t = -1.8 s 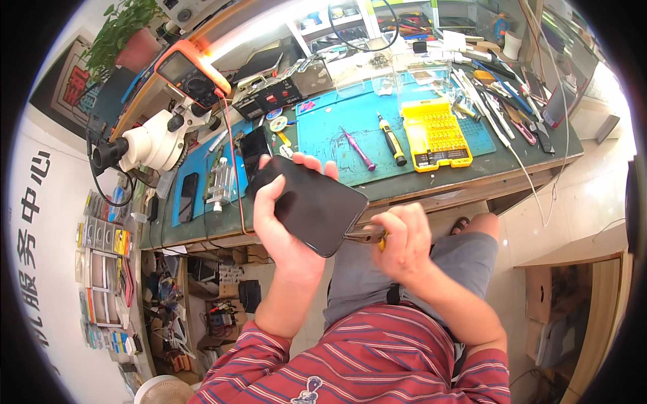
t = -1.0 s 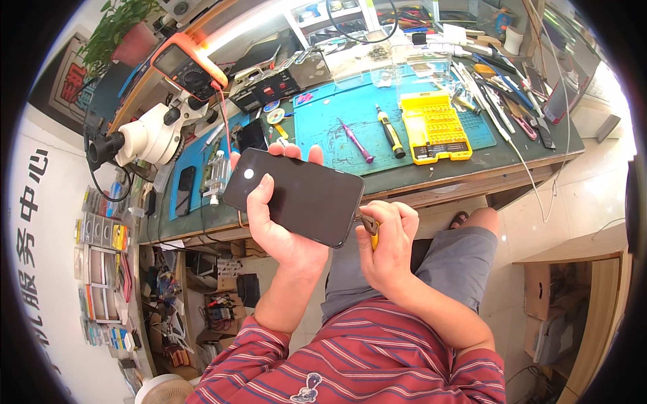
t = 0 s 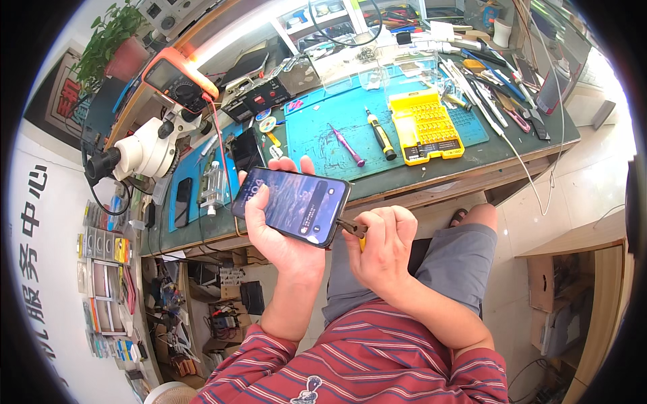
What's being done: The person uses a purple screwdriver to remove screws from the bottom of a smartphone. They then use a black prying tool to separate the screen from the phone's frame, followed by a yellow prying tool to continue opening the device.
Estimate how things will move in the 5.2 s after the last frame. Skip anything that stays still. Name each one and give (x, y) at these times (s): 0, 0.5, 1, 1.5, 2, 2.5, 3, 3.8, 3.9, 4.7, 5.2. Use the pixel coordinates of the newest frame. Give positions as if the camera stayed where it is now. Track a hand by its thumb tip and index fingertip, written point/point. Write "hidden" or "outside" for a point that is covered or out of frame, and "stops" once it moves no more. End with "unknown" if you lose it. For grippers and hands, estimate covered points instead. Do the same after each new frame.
black smartphone: (292, 205) (307, 202) (315, 205) (297, 203) (302, 201) (315, 205) (298, 203) (295, 204) (297, 205) (312, 206) (293, 204)
yellow-handled pliers: (360, 234) (370, 229) (373, 229) (362, 232) (366, 232) (377, 229) (366, 232) (360, 237) (361, 237) (369, 230) (355, 240)
left hand: (263, 188)/(257, 172) (283, 181)/(286, 167) (293, 177)/(298, 170) (270, 183)/(271, 175) (274, 181)/(273, 167) (291, 180)/(289, 171) (273, 182)/(270, 173) (268, 184)/(265, 171) (272, 182)/(270, 169) (286, 181)/(283, 170) (267, 187)/(260, 172)
right hand: (350, 234)/(360, 218) (366, 227)/(369, 208) (381, 216)/(378, 207) (353, 232)/(360, 217) (359, 234)/(363, 209) (374, 209)/(380, 205) (354, 233)/(364, 205) (351, 238)/(358, 222) (355, 235)/(361, 220) (366, 216)/(369, 208) (345, 240)/(351, 224)

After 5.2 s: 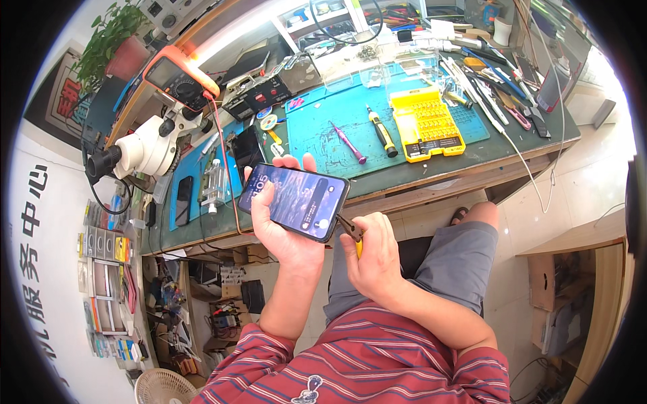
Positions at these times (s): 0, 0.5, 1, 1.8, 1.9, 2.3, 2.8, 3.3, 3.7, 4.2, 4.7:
black smartphone: (295, 201) (301, 201) (311, 199) (303, 201) (299, 202) (307, 202) (300, 200) (312, 204) (308, 199) (291, 199) (292, 201)
yellow-handled pliers: (357, 237) (361, 232) (364, 227) (365, 232) (362, 232) (381, 216) (360, 231) (370, 227) (378, 223) (372, 224) (369, 220)
left hand: (269, 184)/(262, 168) (275, 182)/(263, 162) (285, 178)/(290, 167) (277, 181)/(272, 164) (273, 184)/(266, 165) (282, 181)/(285, 169) (276, 181)/(270, 166) (288, 181)/(288, 172) (286, 178)/(282, 167) (276, 185)/(250, 155) (282, 190)/(245, 158)
right hand: (346, 237)/(353, 221) (350, 236)/(356, 213) (363, 225)/(364, 199) (358, 232)/(362, 207) (354, 236)/(358, 213) (377, 208)/(381, 192) (352, 236)/(357, 207) (373, 223)/(368, 209) (370, 227)/(371, 201) (352, 227)/(352, 233) (352, 227)/(354, 236)

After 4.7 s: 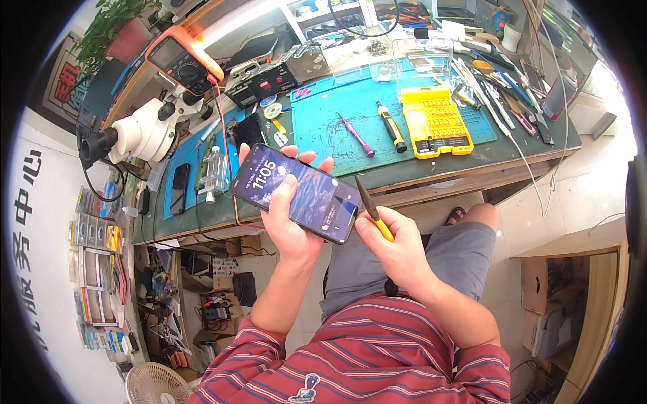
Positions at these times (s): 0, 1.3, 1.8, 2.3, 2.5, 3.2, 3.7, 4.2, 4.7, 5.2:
black smartphone: (297, 193) (305, 193) (306, 193) (319, 199) (312, 194) (314, 198) (310, 195) (322, 201) (330, 204) (296, 191)
yellow-handled pliers: (375, 215) (368, 227) (367, 228) (381, 223) (395, 216) (372, 228) (364, 229) (380, 226) (388, 226) (378, 223)
left hand: (288, 181)/(249, 145) (282, 172)/(280, 164) (284, 173)/(283, 167) (297, 172)/(302, 167) (287, 170)/(291, 163) (289, 170)/(295, 162) (283, 171)/(285, 163) (302, 171)/(306, 161) (314, 169)/(316, 164) (279, 172)/(253, 138)
right hand: (357, 221)/(359, 231) (361, 233)/(365, 209) (359, 234)/(363, 210) (384, 208)/(383, 198) (381, 213)/(387, 191) (372, 216)/(371, 201) (356, 235)/(363, 208) (377, 210)/(378, 204) (391, 206)/(390, 200) (359, 230)/(352, 230)

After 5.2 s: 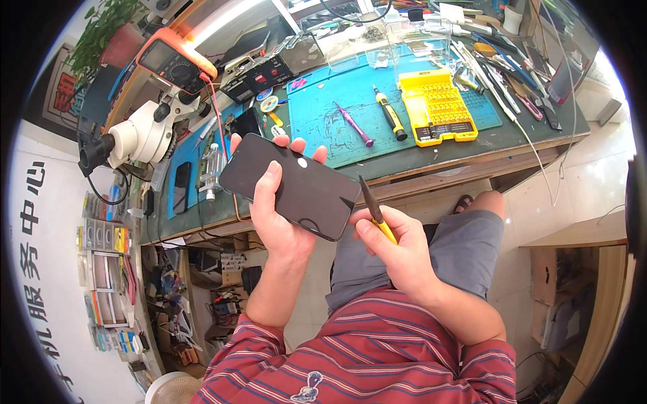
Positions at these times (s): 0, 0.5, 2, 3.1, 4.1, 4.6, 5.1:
black smartphone: (291, 186) (292, 187) (307, 194) (289, 194) (316, 193) (311, 191) (297, 193)
yellow-handled pliers: (378, 216) (376, 216) (366, 221) (358, 223) (368, 217) (366, 219) (361, 224)
left hand: (272, 168)/(245, 134) (277, 173)/(247, 136) (279, 167)/(291, 160) (259, 177)/(257, 164) (286, 168)/(293, 158) (286, 163)/(287, 149) (271, 171)/(268, 155)
right hand: (358, 224)/(352, 224) (354, 222)/(357, 229) (373, 214)/(367, 197) (348, 230)/(352, 208) (367, 215)/(364, 188) (375, 206)/(364, 188) (363, 222)/(357, 200)

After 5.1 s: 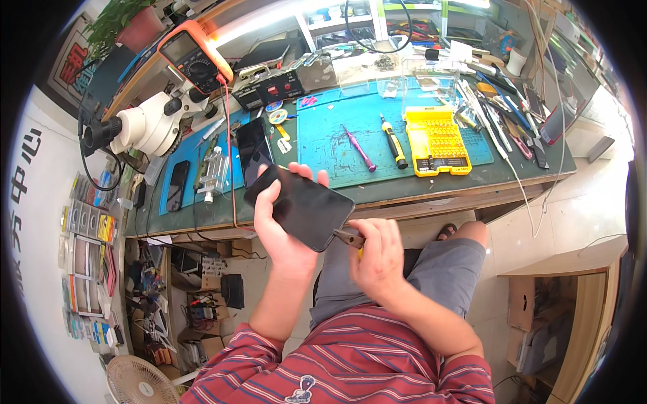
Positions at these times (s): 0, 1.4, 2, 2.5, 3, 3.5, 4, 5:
black smartphone: (301, 207) (301, 207) (303, 206) (317, 205) (307, 204) (306, 204) (314, 208) (308, 204)
yellow-handled pliers: (357, 242) (359, 242) (357, 241) (371, 245) (364, 243) (361, 243) (371, 240) (357, 236)
left hand: (280, 182)/(278, 167) (282, 181)/(282, 164) (279, 184)/(276, 165) (294, 177)/(288, 157) (283, 179)/(269, 153) (283, 179)/(268, 155) (298, 178)/(294, 164) (287, 176)/(278, 160)
right hand: (357, 240)/(356, 219) (363, 233)/(360, 214) (350, 245)/(353, 217) (368, 235)/(367, 210) (354, 245)/(361, 212) (348, 245)/(359, 214) (376, 218)/(375, 205) (355, 235)/(357, 213)

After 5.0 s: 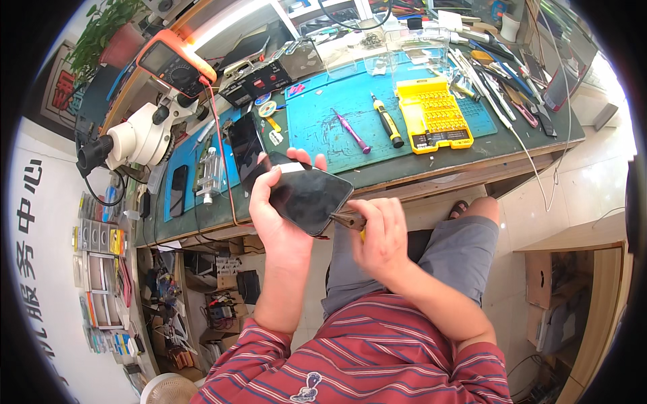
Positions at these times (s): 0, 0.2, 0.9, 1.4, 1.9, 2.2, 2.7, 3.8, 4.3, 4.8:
black smartphone: (302, 195) (319, 195) (313, 193) (314, 200) (286, 194) (281, 197) (294, 185) (316, 147) (305, 140) (305, 140)
yellow-handled pliers: (358, 223) (370, 217) (363, 222) (364, 223) (484, 157) (561, 109) (519, 71) (498, 84) stops
yellow and black screwdriver: (388, 122) (388, 122) (388, 122) (388, 122) (388, 122) (388, 122) (388, 122) (382, 109) (375, 165) (420, 211)
left hand: (276, 168)/(267, 153) (298, 167)/(299, 155) (289, 169)/(285, 154) (295, 175)/(291, 158) (264, 171)/(261, 153) (260, 175)/(260, 152) (276, 161)/(278, 139) (300, 116)/(300, 113) (352, 150)/(359, 142) (370, 161)/(373, 151)
right hand: (356, 222)/(354, 199) (373, 205)/(368, 186) (361, 220)/(360, 192) (366, 210)/(363, 194) (467, 149)/(474, 131) (552, 118)/(554, 93) (511, 74)/(514, 68) (385, 121)/(392, 106) (391, 179)/(377, 159) (425, 223)/(416, 204)

